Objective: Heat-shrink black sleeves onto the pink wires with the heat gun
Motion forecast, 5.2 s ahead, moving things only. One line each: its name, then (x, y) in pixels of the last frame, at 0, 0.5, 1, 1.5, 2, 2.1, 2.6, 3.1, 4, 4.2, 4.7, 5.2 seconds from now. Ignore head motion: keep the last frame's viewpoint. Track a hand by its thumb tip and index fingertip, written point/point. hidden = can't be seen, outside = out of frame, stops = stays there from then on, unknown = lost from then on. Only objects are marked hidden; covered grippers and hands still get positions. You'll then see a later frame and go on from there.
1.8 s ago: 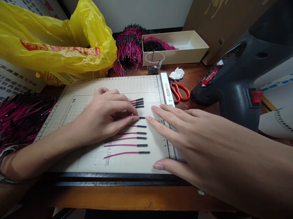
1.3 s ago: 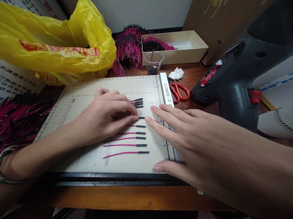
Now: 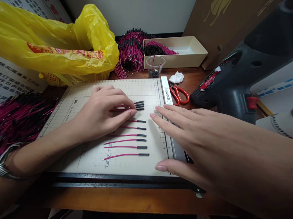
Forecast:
pink wire with black sleeve: (137, 109) (140, 109) (140, 111) (140, 112) (140, 113) (140, 113) (140, 114) (140, 113) (141, 115) (141, 115) (141, 116) (133, 115)
left hand: (133, 107)/(132, 113) (139, 104)/(136, 108) (138, 108)/(135, 112) (140, 111)/(137, 114) (139, 111)/(137, 116) (139, 111)/(137, 116) (139, 111)/(137, 117) (139, 111)/(137, 117) (139, 113)/(138, 118) (140, 113)/(138, 117) (138, 113)/(137, 118) (138, 104)/(135, 108)
right hand: (155, 160)/(151, 116) (161, 141)/(144, 121) (157, 144)/(148, 122) (148, 145)/(145, 116) (147, 146)/(146, 115) (149, 147)/(147, 116) (149, 144)/(147, 115) (149, 146)/(147, 117) (149, 147)/(155, 117) (150, 146)/(154, 115) (149, 145)/(155, 116) (150, 140)/(150, 107)

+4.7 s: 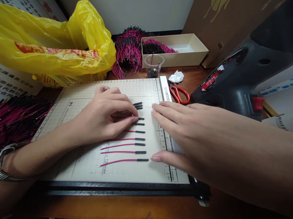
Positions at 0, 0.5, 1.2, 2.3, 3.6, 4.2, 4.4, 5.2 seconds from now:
pink wire with black sleeve: (139, 119) (131, 118) stops
left hand: (136, 116)/(135, 121) (136, 106)/(133, 110) (137, 107)/(134, 113) (137, 109)/(135, 116) (134, 110)/(130, 114) stops
right hand: (148, 149)/(154, 118) (149, 145)/(148, 109) (150, 149)/(144, 113) (152, 149)/(148, 112) (153, 148)/(148, 121) (156, 148)/(148, 121) (156, 148)/(148, 122) (156, 151)/(149, 125)

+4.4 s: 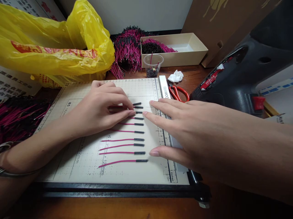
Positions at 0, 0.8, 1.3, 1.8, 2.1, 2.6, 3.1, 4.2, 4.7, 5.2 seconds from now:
pink wire with black sleeve: (135, 113) (135, 112) (136, 113) (136, 113) (136, 113) (128, 113) stops
left hand: (134, 110)/(131, 114) (134, 109)/(130, 115) (134, 109)/(131, 115) (134, 111)/(131, 116) (135, 111)/(131, 116) (134, 104)/(129, 109) (133, 103)/(129, 107) (136, 104)/(132, 110) (135, 105)/(132, 111) (135, 101)/(130, 106)
right hand: (155, 149)/(147, 123) (155, 151)/(148, 125) (161, 152)/(150, 132) (163, 153)/(150, 136) (156, 152)/(147, 120) (150, 140)/(147, 107) (149, 145)/(144, 110) (149, 140)/(144, 108) (152, 144)/(145, 112) (150, 144)/(144, 109)

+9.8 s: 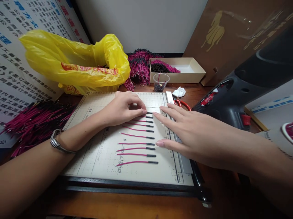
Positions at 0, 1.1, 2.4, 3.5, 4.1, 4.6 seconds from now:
pink wire with black sleeve: (146, 113) (148, 113) (148, 113) (140, 113) stops
left hand: (146, 110)/(145, 114) (147, 110)/(143, 114) (147, 111)/(145, 114) (145, 107)/(142, 112) (139, 100)/(136, 107) (138, 99)/(136, 106)
right hand: (154, 140)/(153, 114) (154, 139)/(152, 115) (156, 138)/(153, 114) (196, 146)/(189, 126) (221, 132)/(238, 111) (220, 133)/(236, 111)

